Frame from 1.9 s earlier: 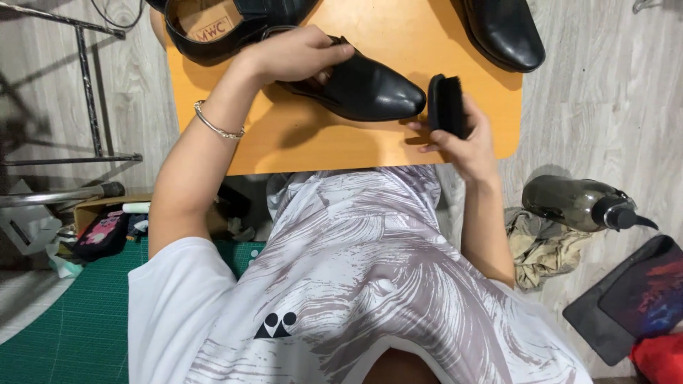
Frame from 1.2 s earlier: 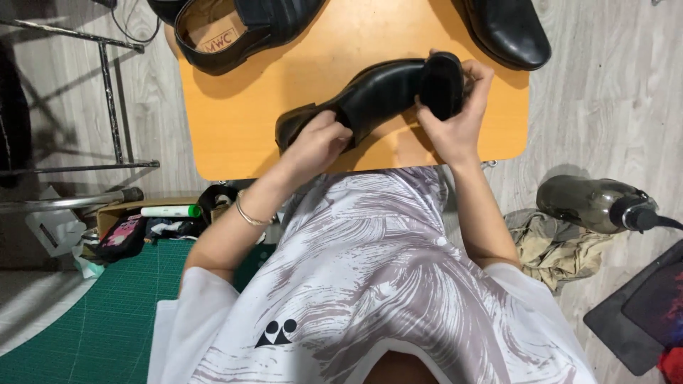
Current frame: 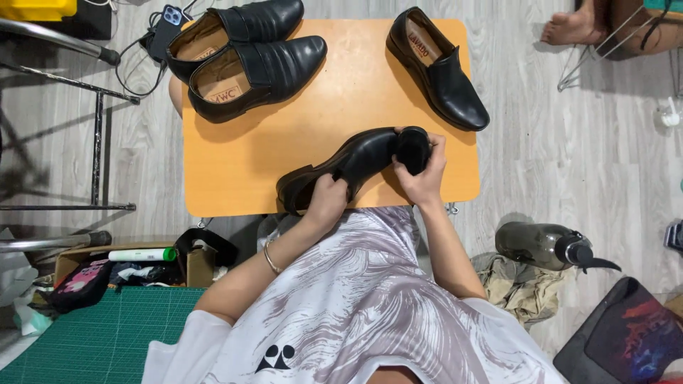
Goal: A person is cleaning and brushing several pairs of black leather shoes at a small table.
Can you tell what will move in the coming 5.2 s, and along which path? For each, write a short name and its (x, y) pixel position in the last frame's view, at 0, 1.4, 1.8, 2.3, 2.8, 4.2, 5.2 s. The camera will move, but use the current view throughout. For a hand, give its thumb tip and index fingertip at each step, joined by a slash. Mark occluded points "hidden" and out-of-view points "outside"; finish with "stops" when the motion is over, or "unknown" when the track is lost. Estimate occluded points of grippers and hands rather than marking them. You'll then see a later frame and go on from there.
black leather Lavado loafer: (350, 162) (335, 154) (334, 150) (351, 98) (354, 110) (350, 122) (350, 122)
black oval shoe brush: (413, 149) (391, 157) (390, 147) (414, 83) (406, 97) (411, 115) (388, 126)
left hand: (344, 181)/(355, 179) (318, 163)/(331, 154) (355, 140)/(355, 139) (350, 94)/(367, 90) (362, 113)/(370, 126) (356, 123)/(361, 117) (370, 144)/(370, 128)
right hand: (392, 155)/(415, 138) (372, 163)/(390, 148) (374, 154)/(392, 139) (410, 92)/(415, 62) (401, 103)/(413, 70) (392, 121)/(420, 90) (375, 132)/(399, 101)

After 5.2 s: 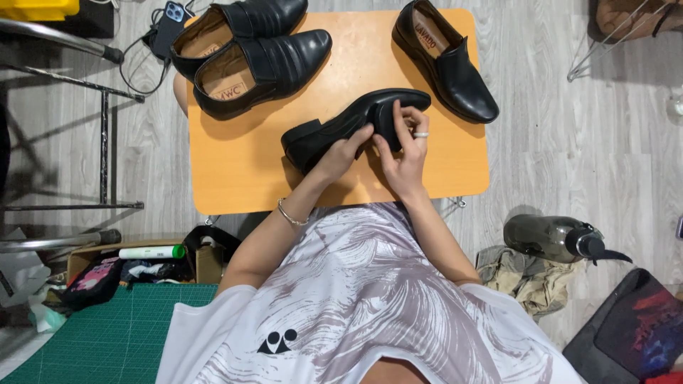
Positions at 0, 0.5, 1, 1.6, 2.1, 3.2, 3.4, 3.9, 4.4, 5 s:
black leather Lavado loafer: (350, 124) (351, 118) (353, 114) (353, 117) (354, 106) (351, 113) (344, 117) (347, 111) (341, 117) (339, 107)
black oval shoe brush: (387, 126) (381, 125) (384, 128) (409, 129) (409, 128) (416, 130) (416, 130) (416, 130) (416, 130) (409, 129)
left hand: (370, 144)/(370, 129) (356, 111)/(360, 107) (354, 107)/(365, 110) (366, 96)/(370, 115) (350, 85)/(362, 102) (346, 109)/(358, 111) (350, 112)/(363, 110) (352, 115)/(358, 118) (352, 118)/(354, 128) (361, 123)/(362, 125)
right hand: (374, 132)/(397, 101) (367, 134)/(389, 103) (370, 139)/(391, 107) (396, 135)/(426, 111) (419, 121)/(420, 107) (377, 146)/(393, 113) (355, 145)/(359, 111) (364, 140)/(362, 115) (366, 139)/(369, 113) (403, 144)/(426, 105)

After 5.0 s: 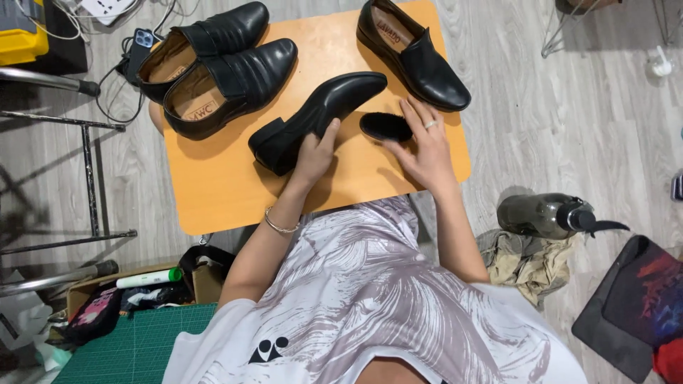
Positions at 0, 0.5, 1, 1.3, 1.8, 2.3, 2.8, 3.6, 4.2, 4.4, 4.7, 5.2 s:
black oval shoe brush: (385, 127) (385, 129) (384, 83) (375, 92) (343, 104) (367, 91) (387, 88) (339, 110) (342, 110) (367, 104) (367, 106) (371, 117)
left hand: (338, 126)/(340, 128) (331, 119)/(343, 121) (333, 115)/(340, 133) (331, 117)/(337, 116) (312, 108)/(323, 100) (304, 89)/(332, 101) (300, 102)/(332, 104) (300, 107)/(328, 119) (300, 104)/(330, 130) (301, 108)/(318, 134) (298, 104)/(315, 147) (305, 117)/(324, 121)
right hand: (381, 142)/(399, 101) (384, 150)/(394, 113) (374, 99)/(393, 68) (368, 102)/(382, 77) (334, 115)/(334, 82) (349, 103)/(352, 72) (368, 102)/(377, 61) (332, 125)/(329, 97) (335, 121)/(336, 93) (354, 111)/(359, 84) (354, 113)/(361, 85) (357, 122)/(366, 89)

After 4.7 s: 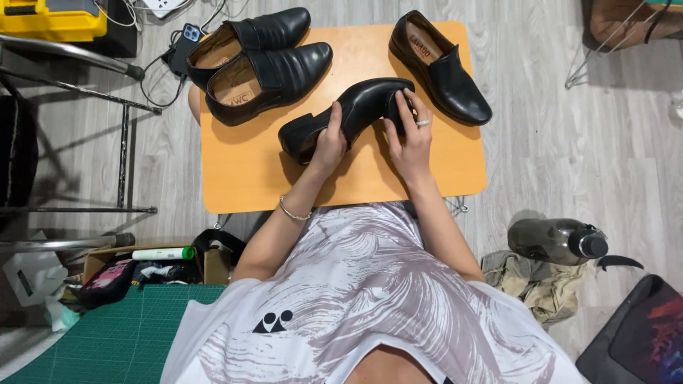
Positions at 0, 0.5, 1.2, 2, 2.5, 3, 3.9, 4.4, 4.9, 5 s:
black oval shoe brush: (399, 112) (402, 122) (402, 118) (407, 114) (405, 114) (408, 120) (413, 140) (426, 137) stops
left hand: (334, 104)/(343, 147) (337, 119)/(353, 126) (338, 113)/(359, 133) (336, 107)/(358, 134) (344, 120)/(360, 132) (356, 130)/(348, 140) (334, 159)/(343, 139) (346, 165)/(353, 150) (341, 166)/(347, 152) (341, 165)/(346, 152)
right hand: (386, 117)/(396, 91) (388, 125)/(401, 95) (388, 123)/(404, 93) (387, 122)/(414, 94) (383, 122)/(408, 90) (395, 126)/(413, 96) (421, 127)/(434, 105) (413, 154)/(442, 116) (419, 158)/(444, 119) (419, 157)/(444, 119)

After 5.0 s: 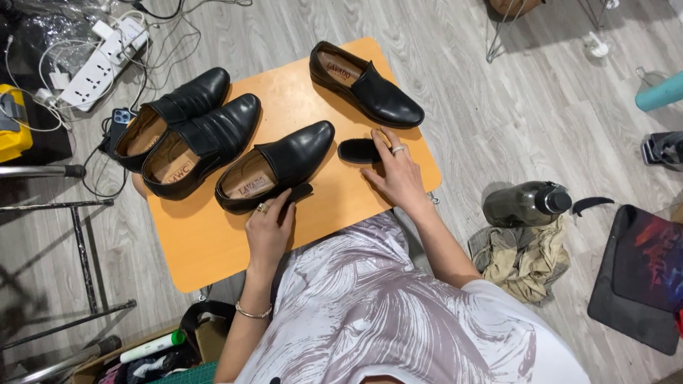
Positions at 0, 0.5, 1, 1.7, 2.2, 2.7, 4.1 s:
small black shoehorn: (296, 195) (293, 208) (293, 219) (285, 224) stops
left hand: (292, 203)/(292, 189) (282, 202)/(288, 194) (279, 204)/(285, 197) (258, 199)/(279, 217) (260, 200)/(274, 223) stops
right hand: (364, 171)/(373, 130) (363, 164)/(371, 130) (363, 160)/(377, 124) (364, 161)/(379, 121) (359, 162)/(371, 132) (363, 164)/(369, 149) (372, 166)/(377, 161)

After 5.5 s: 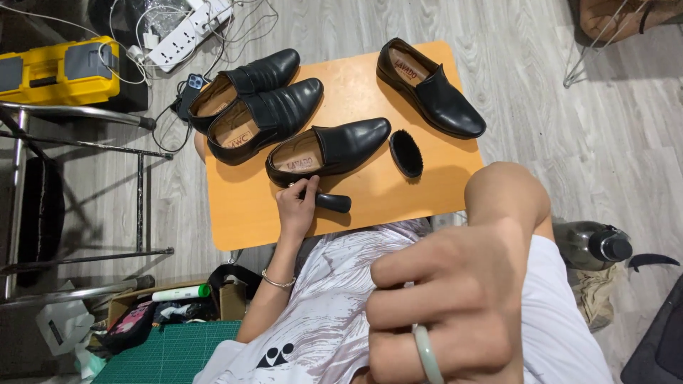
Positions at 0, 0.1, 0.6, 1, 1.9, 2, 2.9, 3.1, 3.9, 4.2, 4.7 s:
right hand: (353, 292)/(376, 291) (356, 278)/(386, 282) (434, 341)/(519, 362) (399, 334)/(404, 347) (423, 358)/(521, 367) (429, 358)/(534, 357) (378, 354)/(418, 348) (386, 361)/(424, 356) outside/(512, 357) (481, 373)/(531, 356) (490, 378)/outside

